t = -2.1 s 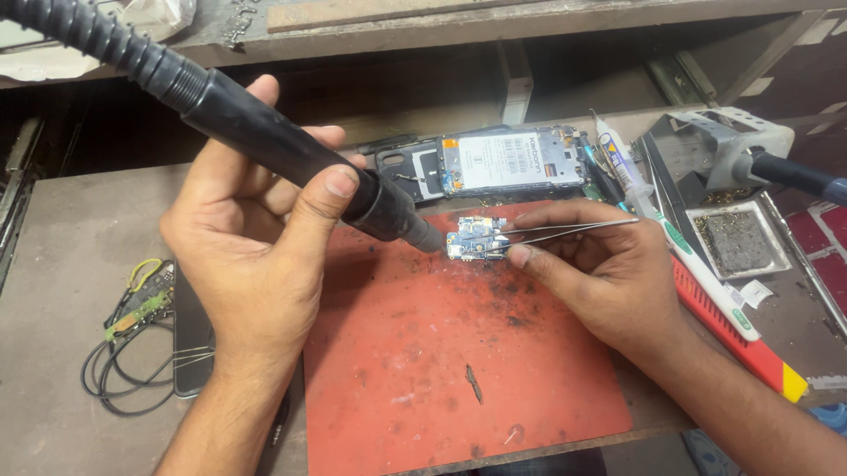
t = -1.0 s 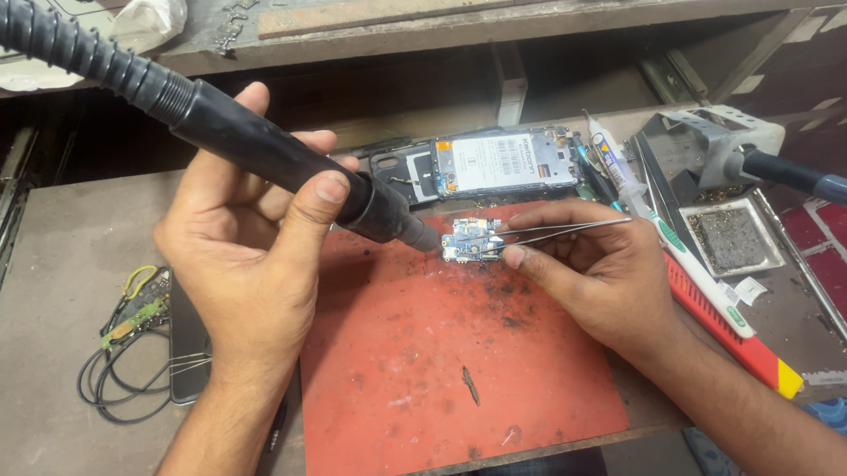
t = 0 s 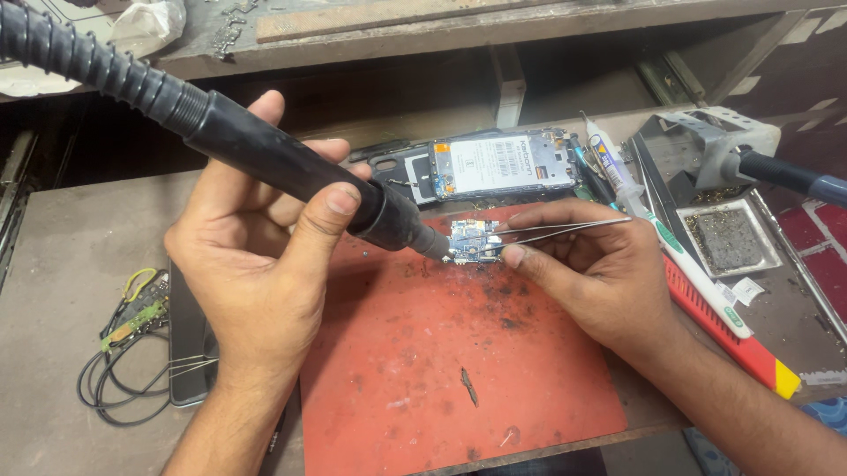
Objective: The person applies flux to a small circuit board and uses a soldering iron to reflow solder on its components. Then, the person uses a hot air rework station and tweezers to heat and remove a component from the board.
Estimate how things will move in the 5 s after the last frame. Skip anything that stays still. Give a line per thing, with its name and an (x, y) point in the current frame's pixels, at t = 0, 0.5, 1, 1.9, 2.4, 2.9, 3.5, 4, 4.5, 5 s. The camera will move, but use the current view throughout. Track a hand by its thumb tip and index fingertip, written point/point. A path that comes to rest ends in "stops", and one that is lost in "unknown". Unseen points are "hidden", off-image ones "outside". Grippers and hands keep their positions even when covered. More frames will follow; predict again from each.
left hand: (346, 189)/(277, 113) (356, 192)/(286, 112) (355, 190)/(285, 110) (340, 183)/(268, 99) stops

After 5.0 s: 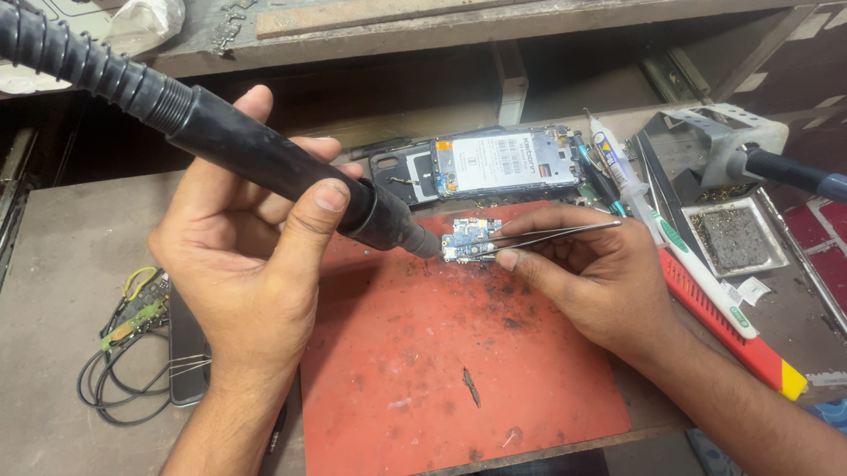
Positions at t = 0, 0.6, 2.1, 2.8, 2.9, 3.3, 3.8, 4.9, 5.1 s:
black hot air gun: (267, 156) (269, 156) (289, 163) (291, 166) (289, 165) (290, 166) (287, 163) (273, 158) (270, 158)
left hand: (333, 182)/(263, 96) (336, 182)/(266, 95) (357, 192)/(284, 98) (360, 198)/(284, 102) (360, 196)/(283, 98) (360, 194)/(284, 97) (355, 193)/(280, 96) (340, 186)/(270, 100) (338, 185)/(267, 95)
right hand: (511, 259)/(506, 233) (512, 260)/(505, 235) (529, 247)/(516, 219) stops

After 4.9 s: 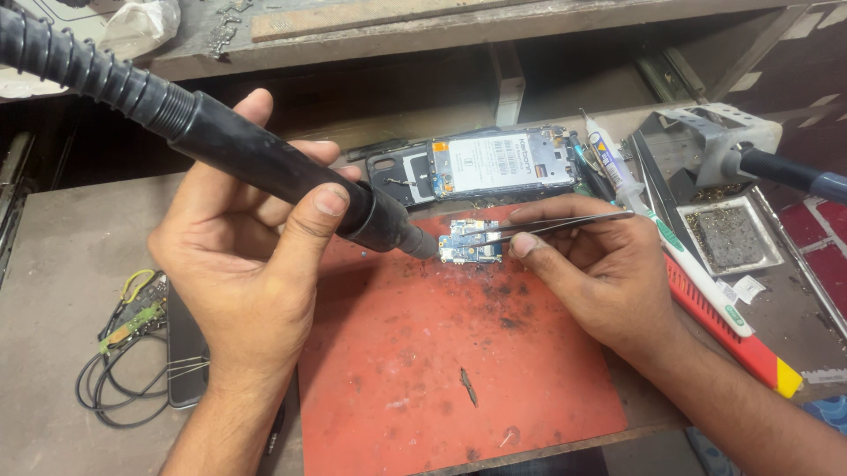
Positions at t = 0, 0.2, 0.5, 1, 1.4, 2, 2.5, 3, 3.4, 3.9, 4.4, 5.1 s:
right hand: (526, 245)/(513, 218) (525, 246)/(513, 218) (520, 251)/(513, 219) (515, 258)/(506, 228) stops

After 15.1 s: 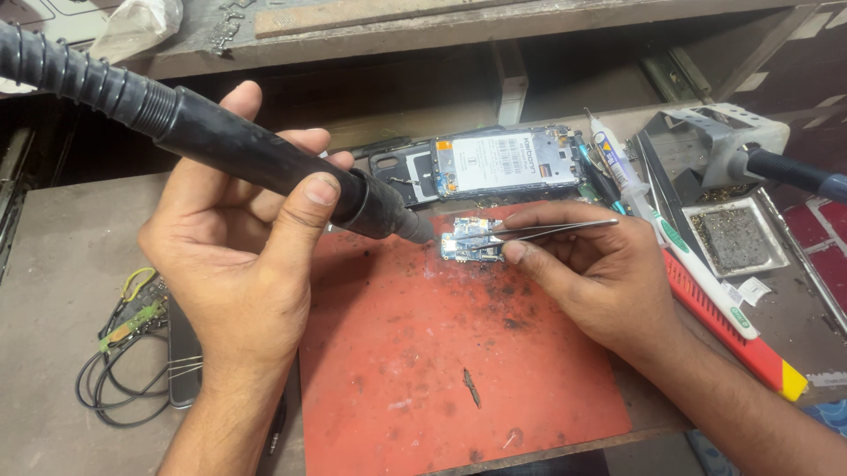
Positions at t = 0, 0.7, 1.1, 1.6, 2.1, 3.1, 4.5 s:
black hot air gun: (258, 151) (236, 144) (159, 142) (182, 144) (225, 147) (235, 148) (242, 148)
metal tweezers: (536, 230) (546, 225) (510, 220) (464, 222) (581, 202) (539, 219) (534, 223)
small silver connector component: (449, 243) (451, 234) (416, 233) (383, 241) stops
left hand: (324, 178)/(253, 93) (306, 166)/(227, 83) (252, 144)/(135, 80) (260, 147)/(141, 74) (298, 168)/(211, 90) (305, 167)/(224, 87) (309, 168)/(234, 91)
right hand: (517, 251)/(507, 221) (525, 246)/(518, 215) (488, 239)/(480, 214) (452, 239)/(446, 218) (552, 214)/(547, 194) (522, 241)/(516, 211) (518, 241)/(514, 216)

